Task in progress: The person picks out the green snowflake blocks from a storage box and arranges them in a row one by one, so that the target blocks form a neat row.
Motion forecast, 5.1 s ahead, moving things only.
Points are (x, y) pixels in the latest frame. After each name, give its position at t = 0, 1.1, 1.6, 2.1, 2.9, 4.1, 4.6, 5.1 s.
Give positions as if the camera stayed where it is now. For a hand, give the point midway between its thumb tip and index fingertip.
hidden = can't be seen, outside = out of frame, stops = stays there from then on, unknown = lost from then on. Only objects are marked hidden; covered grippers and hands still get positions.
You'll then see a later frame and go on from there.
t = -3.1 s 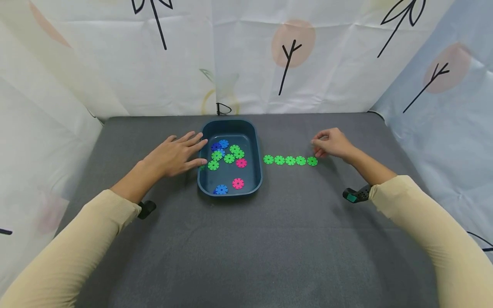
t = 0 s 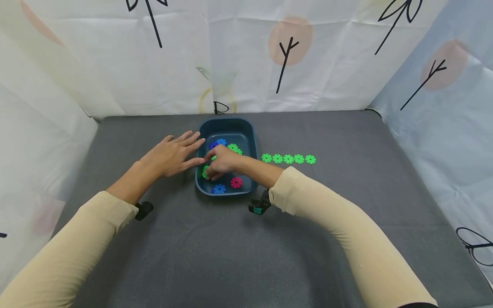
green snowflake block: (206, 172) (274, 162) (306, 159) (322, 159) stops
green snowflake block: (214, 155) (214, 155) (214, 155) (214, 155) (214, 155) (214, 155) (210, 159) (206, 166)
green snowflake block: (227, 158) (227, 158) (227, 158) (227, 158) (227, 158) (227, 158) (221, 162) (215, 170)
right hand: (202, 169) (274, 160) (308, 156) (325, 156) (318, 145) (218, 147) (211, 149) (205, 157)

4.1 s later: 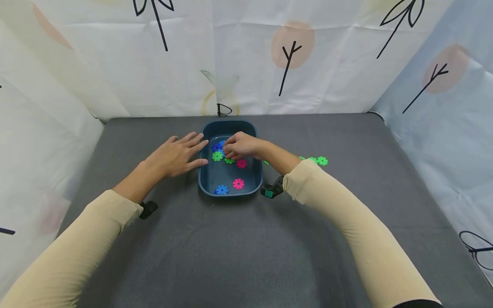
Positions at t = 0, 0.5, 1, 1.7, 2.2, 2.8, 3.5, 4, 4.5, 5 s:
green snowflake block: (218, 157) (213, 160) (209, 167) (206, 170) (209, 170) (223, 168) (299, 143) (332, 151) (335, 160) (333, 160)
green snowflake block: (230, 160) (224, 163) (218, 171) hidden hidden hidden (220, 170) stops
right hand: (221, 148) (214, 150) (208, 158) (203, 166) (207, 165) (223, 161) (304, 139) (337, 148) (340, 157) (339, 157)

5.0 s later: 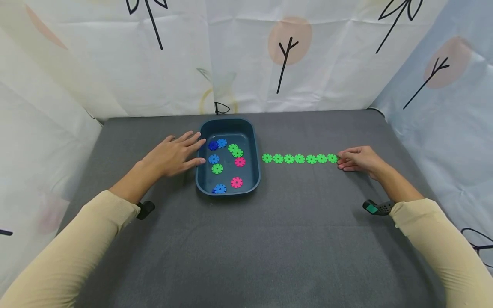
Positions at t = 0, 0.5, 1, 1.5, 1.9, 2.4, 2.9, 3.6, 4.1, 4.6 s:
green snowflake block: (217, 169) (217, 169) (217, 169) (217, 169) (217, 169) (217, 169) (207, 173) (204, 175) (206, 185) (224, 184)
right hand: (338, 155) (337, 152) (308, 131) (254, 129) (229, 147) (219, 155) (209, 162) (203, 166) (204, 179) (223, 177)

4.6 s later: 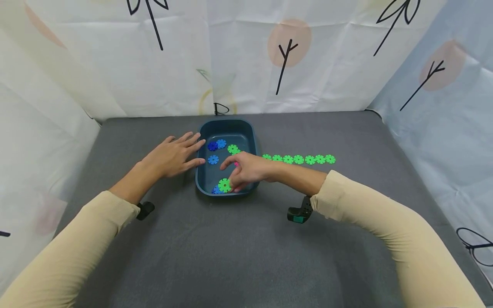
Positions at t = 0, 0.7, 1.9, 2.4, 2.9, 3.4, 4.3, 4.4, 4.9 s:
green snowflake block: (224, 185) (277, 148) (348, 151) (341, 157) stops
right hand: (223, 178) (280, 147) (351, 153) (346, 157) (345, 159) (335, 139) (246, 124) (241, 129) (231, 139)

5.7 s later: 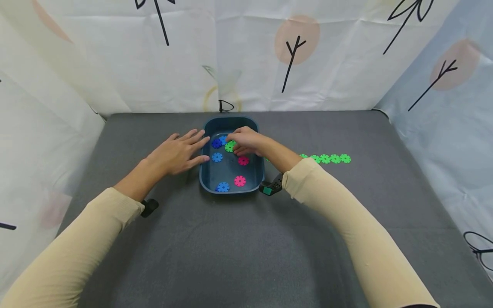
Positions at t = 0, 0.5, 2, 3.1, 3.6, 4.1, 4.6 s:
green snowflake block: (230, 147) (227, 144) (215, 143) (208, 149) (214, 149) (243, 150) (308, 143)
right hand: (226, 139) (224, 139) (217, 140) (206, 148) (214, 146) (246, 148) (310, 140)

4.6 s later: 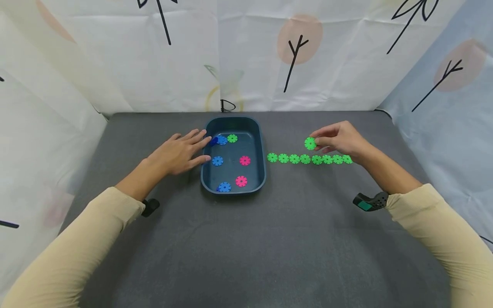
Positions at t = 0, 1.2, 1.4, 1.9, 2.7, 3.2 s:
green snowflake block: (310, 143) (358, 157) (358, 158) (357, 159) hidden hidden
right hand: (313, 140) (363, 154) (363, 156) (365, 154) (303, 101) (257, 105)

